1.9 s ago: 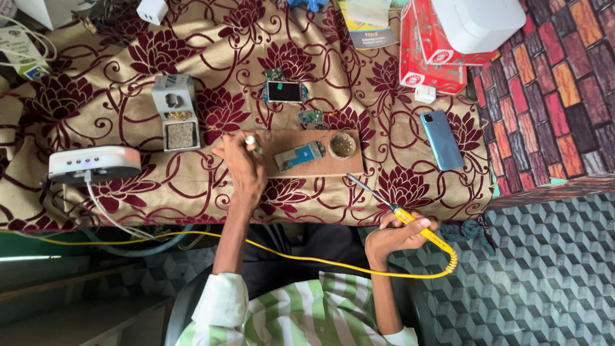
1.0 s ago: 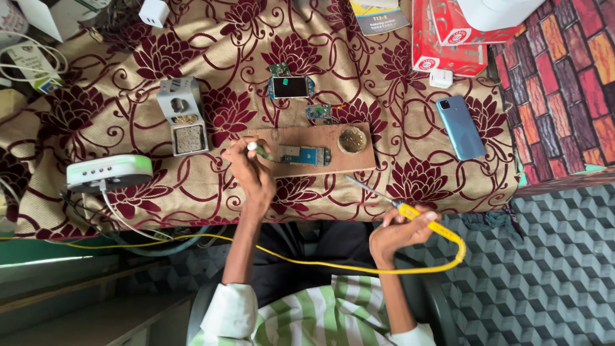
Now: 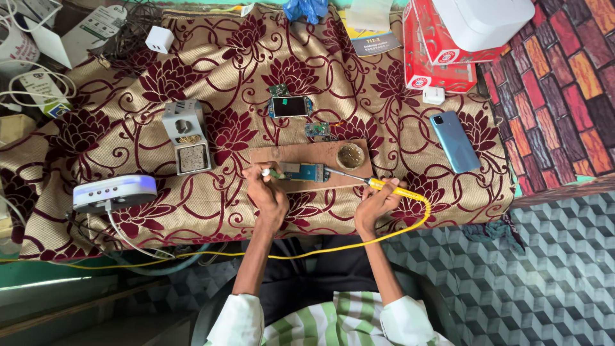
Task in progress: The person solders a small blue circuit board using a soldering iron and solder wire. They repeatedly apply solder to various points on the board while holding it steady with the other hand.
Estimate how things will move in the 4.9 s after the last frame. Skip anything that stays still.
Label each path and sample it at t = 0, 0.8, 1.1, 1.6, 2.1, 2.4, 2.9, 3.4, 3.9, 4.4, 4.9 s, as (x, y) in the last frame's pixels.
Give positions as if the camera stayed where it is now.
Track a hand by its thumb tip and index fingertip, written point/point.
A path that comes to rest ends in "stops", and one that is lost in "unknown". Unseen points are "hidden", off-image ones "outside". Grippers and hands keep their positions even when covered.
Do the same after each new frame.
yellow soldering iron: (376, 184) (349, 162) (346, 165) (352, 165) (379, 168) (387, 171) (383, 165) (378, 185) (368, 185) (366, 185) (353, 162)
small blue circuit board: (304, 172) (300, 174) (300, 172) (296, 173) (296, 175) (295, 173) (295, 172) (295, 173) (293, 171) stops
green screwdriver with white cap: (274, 174) (267, 179) (267, 173) (257, 174) (252, 177) (251, 177) (250, 176) (249, 177) (246, 176) stops
left hand: (266, 171)/(272, 169) (263, 181)/(262, 166) (266, 173)/(263, 160) (255, 171)/(249, 156) (251, 175)/(246, 160) (250, 175)/(244, 162) (250, 178)/(244, 162) (248, 176)/(243, 164) (245, 174)/(241, 163) stops
right hand: (397, 179)/(386, 182) (349, 152)/(353, 162) (347, 156)/(350, 165) (360, 154)/(360, 165) (399, 158)/(391, 167) (404, 164)/(396, 174) (401, 158)/(393, 165) (403, 182)/(388, 186) (389, 183)/(376, 184) (386, 181)/(376, 183) (364, 151)/(360, 162)

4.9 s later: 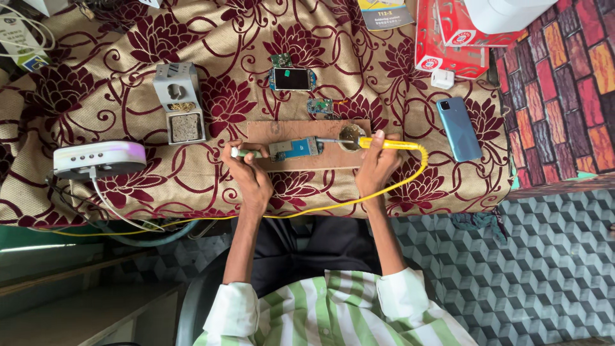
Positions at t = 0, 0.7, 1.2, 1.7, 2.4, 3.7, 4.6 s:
yellow soldering iron: (365, 143) (358, 138) (351, 126) (358, 127) (359, 134) (357, 143) (353, 139)
right hand: (378, 133)/(372, 144) (369, 128)/(368, 135) (349, 120)/(360, 130) (357, 125)/(358, 127) (357, 131)/(363, 132) (367, 132)/(367, 146) (361, 136)/(362, 142)

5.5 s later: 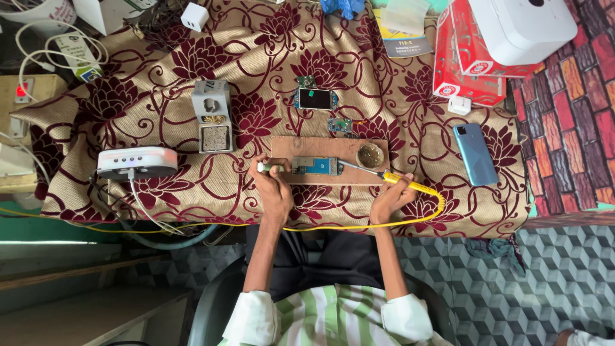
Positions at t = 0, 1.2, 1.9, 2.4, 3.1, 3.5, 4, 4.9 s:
yellow soldering iron: (390, 177) (393, 179) (391, 178) (381, 162) (381, 164) (383, 165) (383, 160) (382, 156)
green screwdriver with white cap: (272, 168) (286, 157) (285, 160) (277, 159) (280, 160) (280, 161) (282, 160) (276, 158)
left hand: (274, 164)/(268, 154) (286, 154)/(274, 137) (286, 160)/(276, 141) (279, 158)/(266, 140) stops
right hand: (410, 174)/(395, 177) (412, 177)/(398, 183) (412, 175)/(398, 186) (393, 155)/(386, 161) (389, 154)/(392, 170) (395, 157)/(396, 175) (389, 150)/(395, 168) (389, 148)/(392, 165)

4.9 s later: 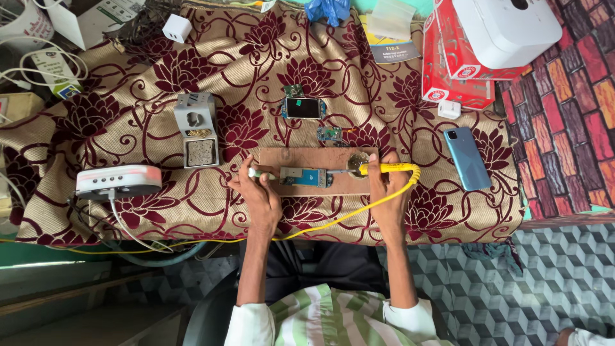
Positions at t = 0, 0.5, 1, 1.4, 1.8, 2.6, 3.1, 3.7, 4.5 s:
yellow soldering iron: (367, 169) (401, 189) (390, 191) (387, 190) (385, 188) (357, 157) (362, 160) (367, 168) (401, 179)
green screwdriver with white cap: (261, 174) (266, 177) (266, 178) (265, 177) (266, 179) (270, 179) (269, 179) (269, 178) (274, 184)
left hand: (263, 173)/(253, 157) (266, 174)/(258, 160) (266, 175)/(257, 162) (266, 175)/(256, 162) (269, 175)/(259, 164) (273, 175)/(264, 166) (270, 176)/(261, 165) (272, 175)/(265, 168) (273, 183)/(267, 172)
right hand: (374, 162)/(378, 178) (427, 189)/(407, 187) (413, 189)/(395, 190) (412, 187)/(393, 189) (404, 182)/(391, 191) (359, 146)/(368, 159) (364, 150)/(369, 159) (372, 161)/(376, 164) (426, 178)/(413, 180)

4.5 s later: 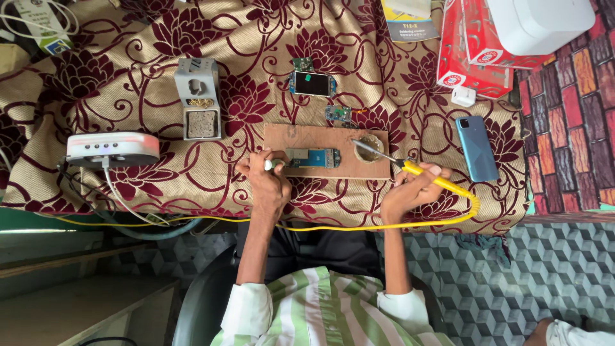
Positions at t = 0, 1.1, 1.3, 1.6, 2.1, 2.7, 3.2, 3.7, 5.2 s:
yellow soldering iron: (410, 167) (396, 171) (396, 171) (390, 163) (369, 149) (372, 151) (369, 153) (370, 160) (403, 190)
right hand: (438, 169)/(423, 170) (422, 171)/(405, 172) (420, 171)/(405, 172) (407, 154)/(398, 161) (367, 144)/(372, 151) (370, 146)/(378, 148) (371, 134)/(375, 156) (372, 150)/(381, 168) (428, 188)/(414, 188)

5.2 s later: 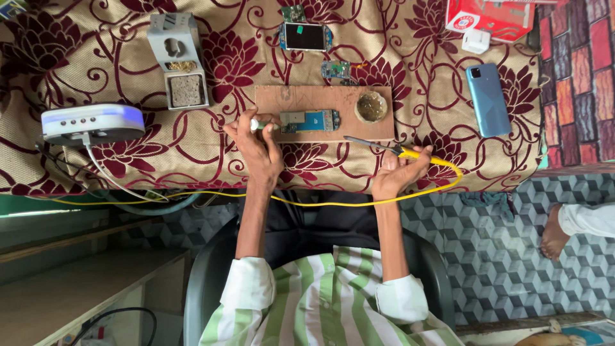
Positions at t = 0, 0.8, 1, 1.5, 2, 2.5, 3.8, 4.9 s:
yellow soldering iron: (406, 153) (358, 143) (357, 143) (355, 142) (341, 129) (340, 113) (359, 134) (332, 117)
green screwdriver with white cap: (264, 125) (261, 123) (261, 123) (261, 123) (262, 120) (265, 112) (271, 130) (298, 119)
left hand: (268, 121)/(259, 110) (263, 120)/(250, 104) (265, 121)/(251, 105) (264, 122)/(250, 106) (265, 119)/(253, 103) (262, 113)/(263, 100) (262, 134)/(268, 131) (308, 131)/(313, 94)
right hand: (434, 149)/(419, 150) (380, 139)/(367, 142) (382, 139)/(368, 141) (376, 137)/(365, 140) (347, 116)/(351, 126) (329, 98)/(339, 111) (384, 128)/(373, 133) (317, 109)/(328, 119)

